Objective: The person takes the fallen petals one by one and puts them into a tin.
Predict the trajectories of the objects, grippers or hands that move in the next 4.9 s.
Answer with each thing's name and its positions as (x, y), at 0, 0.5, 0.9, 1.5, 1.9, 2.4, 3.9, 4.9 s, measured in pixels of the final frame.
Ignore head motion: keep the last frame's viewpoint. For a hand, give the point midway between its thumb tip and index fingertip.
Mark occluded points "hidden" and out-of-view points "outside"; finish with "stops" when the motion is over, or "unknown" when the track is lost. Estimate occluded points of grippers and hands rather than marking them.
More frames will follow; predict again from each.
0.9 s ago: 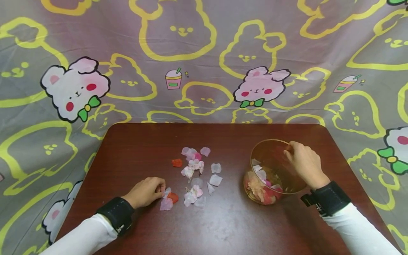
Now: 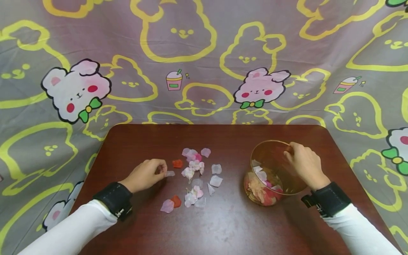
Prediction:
white petal: (170, 174) (191, 153) (221, 150) (260, 156) (264, 177) (263, 178) hidden hidden
pink petal: (168, 206) (168, 206) (168, 206) (168, 206) hidden hidden (167, 206) (168, 193)
left hand: (159, 172) (181, 155) (208, 151) (245, 156) (253, 173) (256, 167) (160, 196) (158, 190)

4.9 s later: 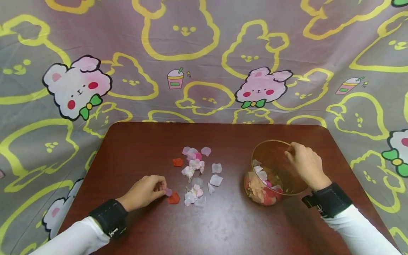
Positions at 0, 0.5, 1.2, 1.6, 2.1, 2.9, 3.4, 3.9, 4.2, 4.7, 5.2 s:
pink petal: (168, 192) (185, 169) (218, 148) (253, 153) (279, 172) hidden hidden hidden hidden hidden hidden
left hand: (159, 189) (174, 167) (207, 148) (239, 153) (263, 169) (263, 173) (212, 148) (174, 161) (167, 182) (164, 196) (163, 194)

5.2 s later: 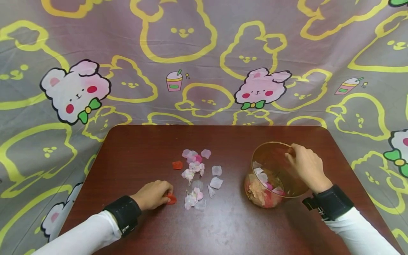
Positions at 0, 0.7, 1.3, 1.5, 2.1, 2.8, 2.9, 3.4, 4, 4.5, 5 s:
red petal: (171, 199) (183, 164) (220, 146) (240, 148) (269, 168) (256, 191) stops
left hand: (163, 197) (176, 163) (210, 147) (228, 148) (253, 166) (257, 178) (259, 176) (235, 148) (184, 154) (171, 162) (168, 165)

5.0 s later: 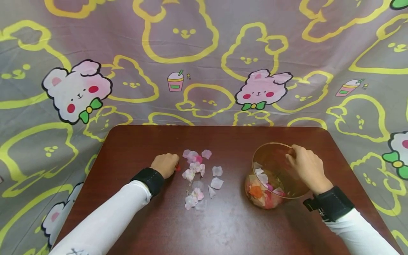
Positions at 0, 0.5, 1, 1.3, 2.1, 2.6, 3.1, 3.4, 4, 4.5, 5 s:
red petal: (177, 167) (182, 153) (209, 139) (235, 137) (270, 180) (274, 186) (279, 192) stops
left hand: (168, 165) (173, 152) (199, 139) (222, 137) (256, 173) (258, 173) (218, 147) (192, 151) (183, 162) (179, 163) (180, 153)

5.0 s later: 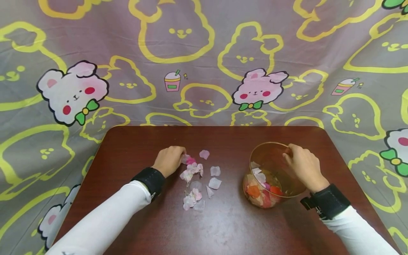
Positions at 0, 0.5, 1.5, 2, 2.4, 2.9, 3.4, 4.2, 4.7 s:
pale pink petal: (186, 157) (200, 144) (263, 180) (263, 184) hidden hidden hidden hidden hidden
left hand: (177, 154) (192, 143) (252, 172) (252, 177) (247, 164) (207, 147) (178, 153) (169, 158) (161, 154)

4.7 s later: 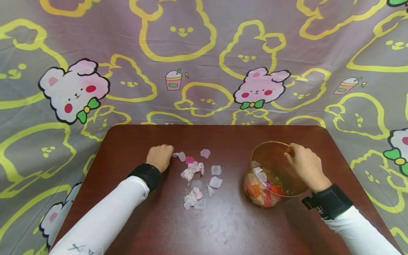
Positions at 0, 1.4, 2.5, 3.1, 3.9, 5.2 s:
pink petal: (175, 154) (253, 156) (267, 186) hidden hidden hidden
white petal: (182, 157) (182, 157) (182, 157) (182, 157) (179, 157) (198, 132)
left hand: (162, 152) (238, 151) (257, 179) (204, 149) (171, 156) (190, 135)

